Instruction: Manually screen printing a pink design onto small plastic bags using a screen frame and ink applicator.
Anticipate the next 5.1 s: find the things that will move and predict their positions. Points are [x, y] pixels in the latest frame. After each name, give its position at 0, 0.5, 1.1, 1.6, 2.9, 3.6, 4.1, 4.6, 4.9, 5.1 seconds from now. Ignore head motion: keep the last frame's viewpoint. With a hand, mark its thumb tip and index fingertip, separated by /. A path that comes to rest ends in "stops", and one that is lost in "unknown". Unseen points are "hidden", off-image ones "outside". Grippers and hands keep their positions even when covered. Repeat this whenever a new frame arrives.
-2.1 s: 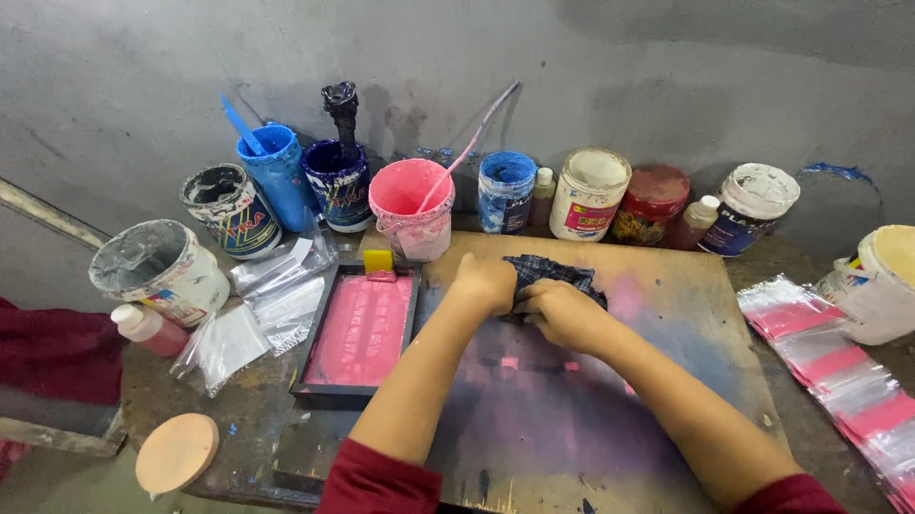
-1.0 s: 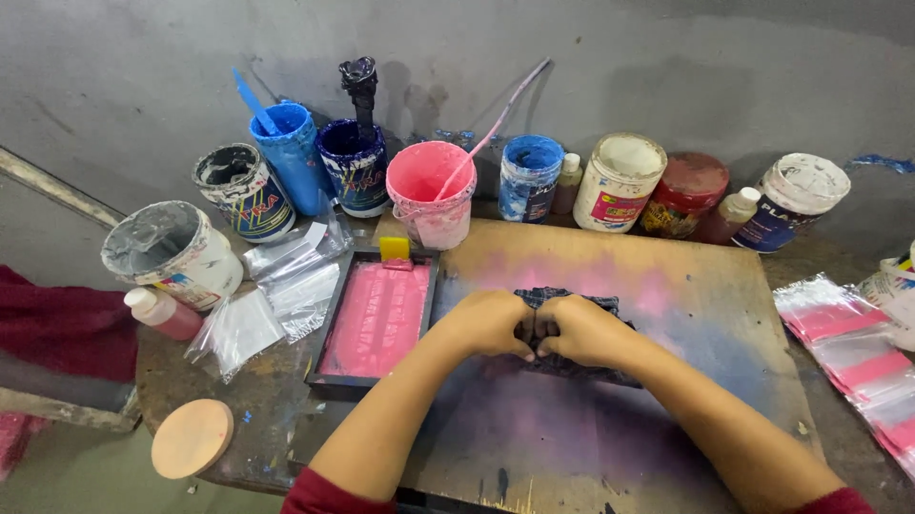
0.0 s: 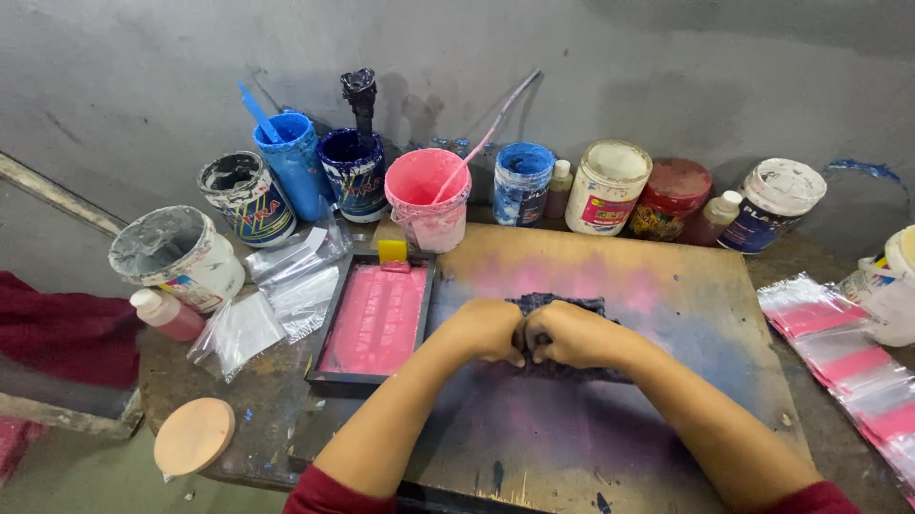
dark checked cloth rag: [563, 331] [581, 288] [634, 305] [636, 328] [714, 328] [712, 308] [734, 322] [702, 401] [614, 365] [574, 336]
left hand: [523, 361]/[515, 344] [543, 320]/[541, 314] [580, 331]/[582, 317] [586, 363]/[584, 347] [648, 359]/[632, 344] [654, 336]/[641, 322] [687, 342]/[677, 334] [615, 385]/[613, 379] [547, 359]/[541, 346] [523, 334]/[519, 328]
right hand: [537, 359]/[530, 354] [569, 330]/[559, 315] [600, 334]/[595, 314] [602, 360]/[594, 352] [669, 350]/[667, 362] [677, 340]/[681, 328] [709, 339]/[712, 336] [648, 416]/[640, 385] [569, 370]/[564, 360] [546, 346]/[536, 334]

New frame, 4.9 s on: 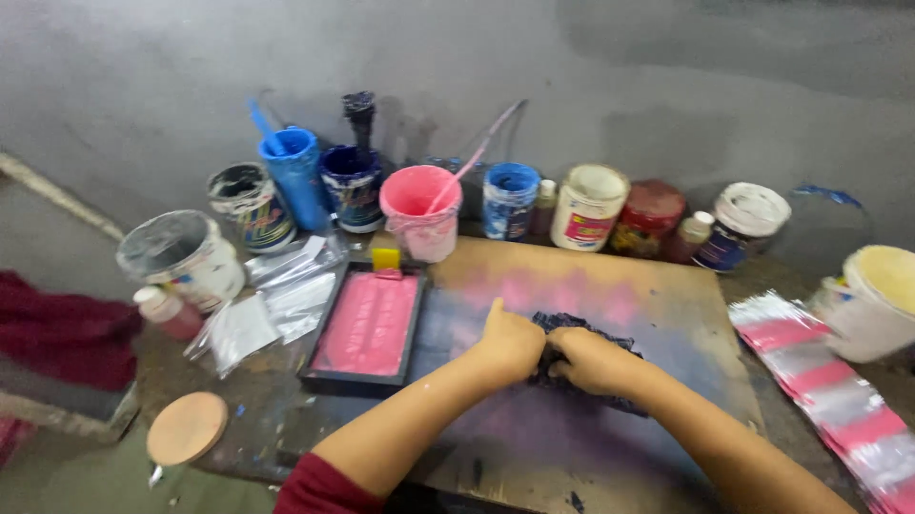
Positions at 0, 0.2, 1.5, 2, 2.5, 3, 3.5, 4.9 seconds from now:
dark checked cloth rag: [583, 354] [551, 328] [412, 308] stops
yellow squeegee: [386, 261] [386, 261] [386, 261] [386, 261] [383, 265] [326, 226] [337, 238] [343, 248]
pile of clear plastic bags: [262, 317] [262, 317] [264, 329] [259, 329] [264, 339] stops
left hand: [532, 363]/[526, 350] [510, 339]/[506, 333] [315, 326]/[303, 292] [275, 331]/[286, 320] [288, 348]/[294, 318] [284, 338]/[296, 320] [286, 339]/[296, 320] [305, 389]/[290, 317]
right hand: [550, 370]/[546, 361] [529, 348]/[521, 337] [330, 262]/[324, 267] [340, 242]/[331, 247] [379, 257]/[375, 254] [327, 211]/[320, 205] [338, 225]/[341, 220] [434, 263]/[429, 264]

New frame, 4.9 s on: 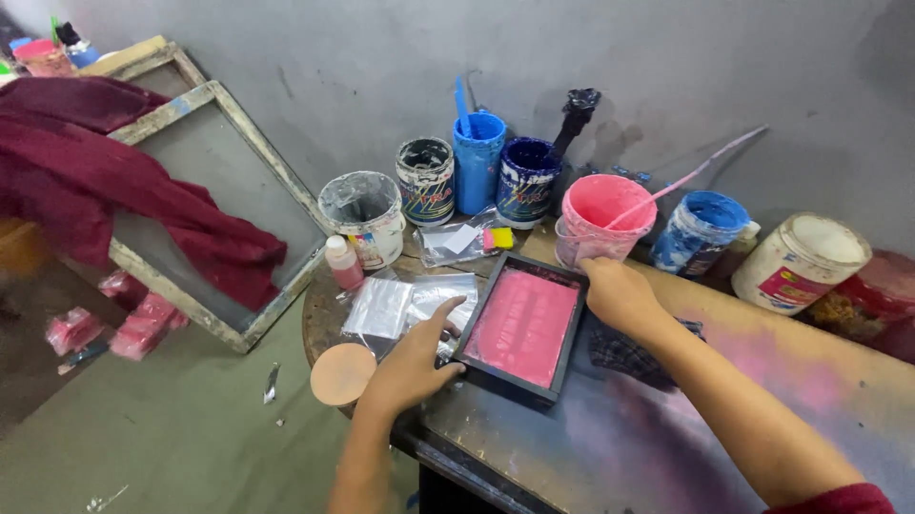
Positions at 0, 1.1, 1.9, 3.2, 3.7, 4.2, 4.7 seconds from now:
dark checked cloth rag: [636, 351] [866, 393] [809, 426] outside outside [861, 407] [861, 404]
small screen printing frame: [522, 326] [702, 357] [725, 363] [721, 366] [679, 367] stops
left hand: [460, 373]/[459, 297] [637, 400]/[655, 348] [677, 427]/[670, 411] [663, 425]/[662, 410] [602, 353]/[616, 344] [623, 353]/[633, 326] [616, 354]/[630, 331]
right hand: [596, 278]/[588, 277] [786, 417]/[789, 386] [699, 445]/[694, 414] [840, 448]/[850, 451] [795, 435]/[785, 421] [753, 423]/[739, 407] [753, 414]/[745, 402]

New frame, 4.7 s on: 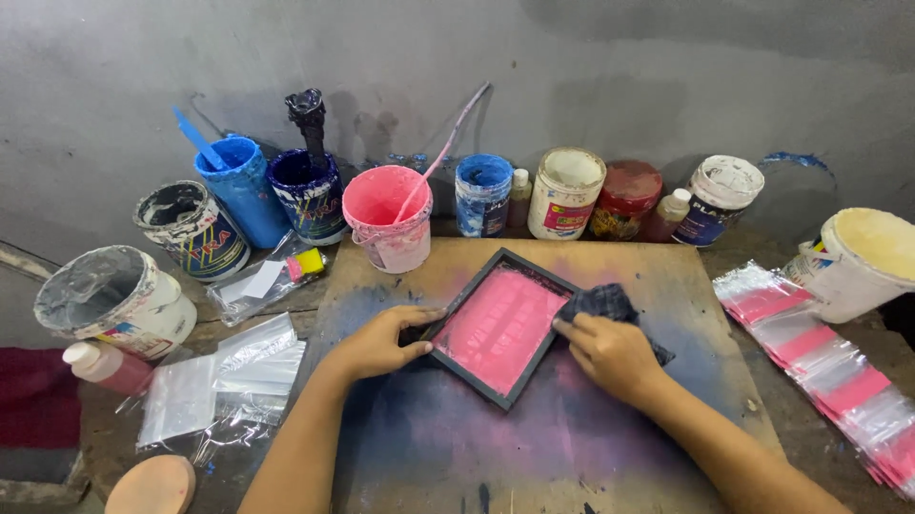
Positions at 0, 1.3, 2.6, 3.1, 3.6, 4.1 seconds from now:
dark checked cloth rag: [606, 314] [664, 317] [586, 318] [549, 316] [544, 324] [610, 279]
small screen printing frame: [503, 327] [548, 300] [528, 340] stops
left hand: [435, 343]/[445, 313] [452, 323]/[452, 299] [462, 329]/[451, 316] [464, 328]/[449, 311] [462, 329]/[447, 312] [473, 331]/[456, 324]
right hand: [569, 340]/[562, 332] [658, 293]/[648, 278] [574, 357]/[555, 335] [500, 339]/[497, 331] [501, 355]/[494, 350] [562, 279]/[559, 271]

